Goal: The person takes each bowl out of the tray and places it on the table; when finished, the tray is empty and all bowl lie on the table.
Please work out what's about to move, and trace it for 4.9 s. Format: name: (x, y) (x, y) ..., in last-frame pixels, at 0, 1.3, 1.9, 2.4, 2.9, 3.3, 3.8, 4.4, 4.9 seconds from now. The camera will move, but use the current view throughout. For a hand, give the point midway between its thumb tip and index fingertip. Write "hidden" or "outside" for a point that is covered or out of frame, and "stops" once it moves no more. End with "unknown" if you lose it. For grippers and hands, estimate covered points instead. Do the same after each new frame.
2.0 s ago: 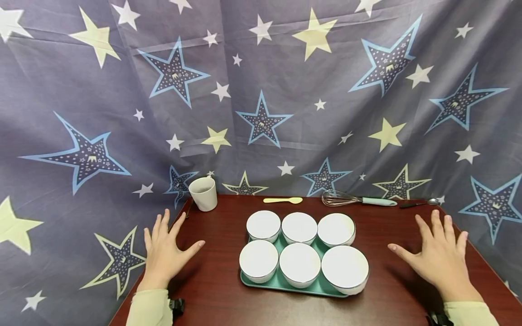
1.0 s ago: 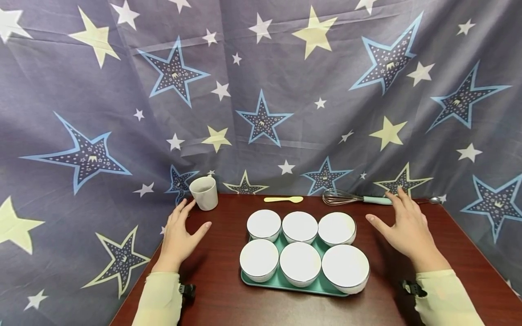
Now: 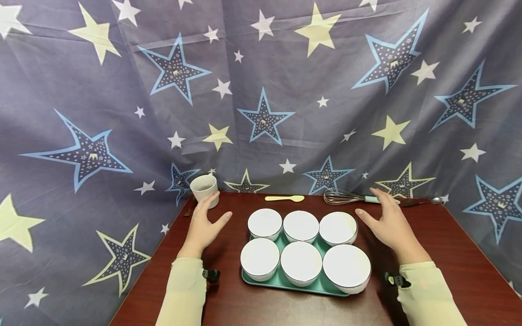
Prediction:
white bowl with dark rim: (338, 229) (338, 229) (338, 229) (338, 229) (338, 229) (338, 229) (340, 229) (350, 223) (359, 223)
left hand: (221, 202) (235, 212) (241, 216) (245, 220) stops
right hand: (358, 198) (345, 214) (343, 217) (343, 218) (343, 219) (343, 219) (347, 220) (359, 215) (368, 218)

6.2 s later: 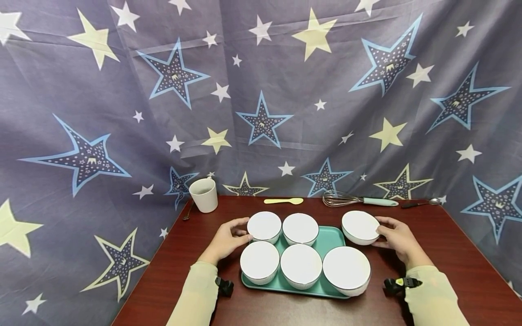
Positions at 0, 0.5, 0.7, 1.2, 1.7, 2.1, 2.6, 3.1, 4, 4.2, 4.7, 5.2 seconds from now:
right hand: (369, 223) (368, 223) (368, 224) (368, 224) (371, 218) (372, 210) (369, 201) (358, 192) (328, 189) (324, 191) (312, 196) (304, 203)

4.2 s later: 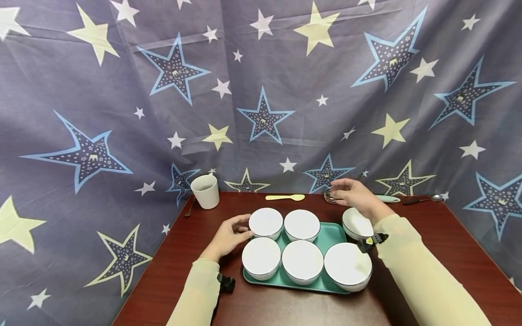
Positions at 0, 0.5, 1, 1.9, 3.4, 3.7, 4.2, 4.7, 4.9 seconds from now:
white bowl with dark rim: (302, 226) (302, 226) (302, 226) (302, 226) (307, 223) (312, 215) (325, 208) (336, 204) (342, 203)
right hand: (326, 188) (314, 193) (305, 200) (301, 213) (309, 213) (315, 205) (330, 199) (344, 198) (351, 197)

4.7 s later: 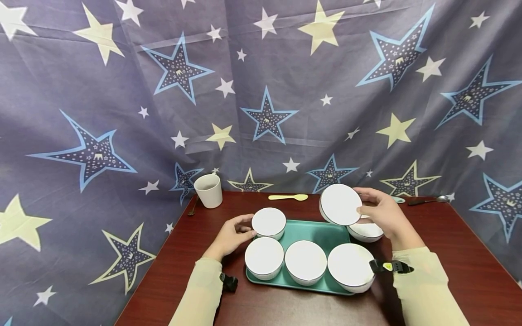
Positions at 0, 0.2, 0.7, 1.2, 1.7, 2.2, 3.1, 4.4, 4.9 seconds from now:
white bowl with dark rim: (340, 205) (346, 204) (362, 201) (379, 200) (397, 202) (406, 209) (410, 221) (406, 228) (406, 228)
right hand: (348, 198) (355, 197) (369, 196) (387, 197) (404, 202) (413, 210) (420, 221) (415, 225) (415, 222)

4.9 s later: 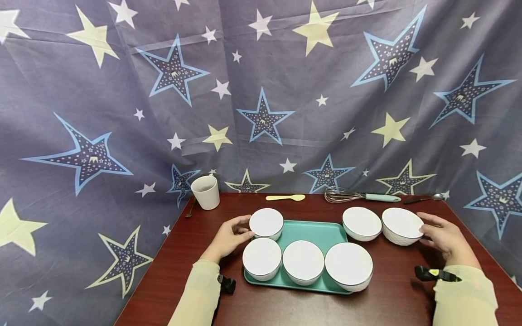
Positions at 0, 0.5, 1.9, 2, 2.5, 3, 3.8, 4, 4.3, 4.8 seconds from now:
left hand: (247, 224) (247, 224) (246, 222) (245, 222) (240, 223) (238, 231) (243, 246) (244, 248) (244, 251) (245, 254)
right hand: (410, 221) (410, 220) (420, 203) (418, 201) (412, 193) (416, 188) (385, 170) (370, 169) (349, 170) (325, 173)

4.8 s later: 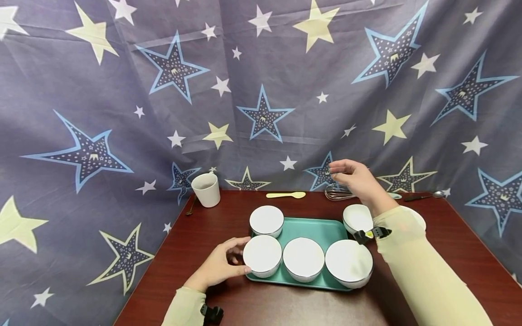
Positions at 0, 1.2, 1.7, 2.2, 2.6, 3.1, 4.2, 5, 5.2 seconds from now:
white bowl with dark rim: (267, 222) (267, 222) (267, 222) (267, 222) (266, 221) (267, 221) (275, 214) (292, 199) (297, 197)
right hand: (325, 171) (278, 195) (270, 205) (269, 211) (271, 213) (272, 214) (279, 206) (297, 193) (302, 191)

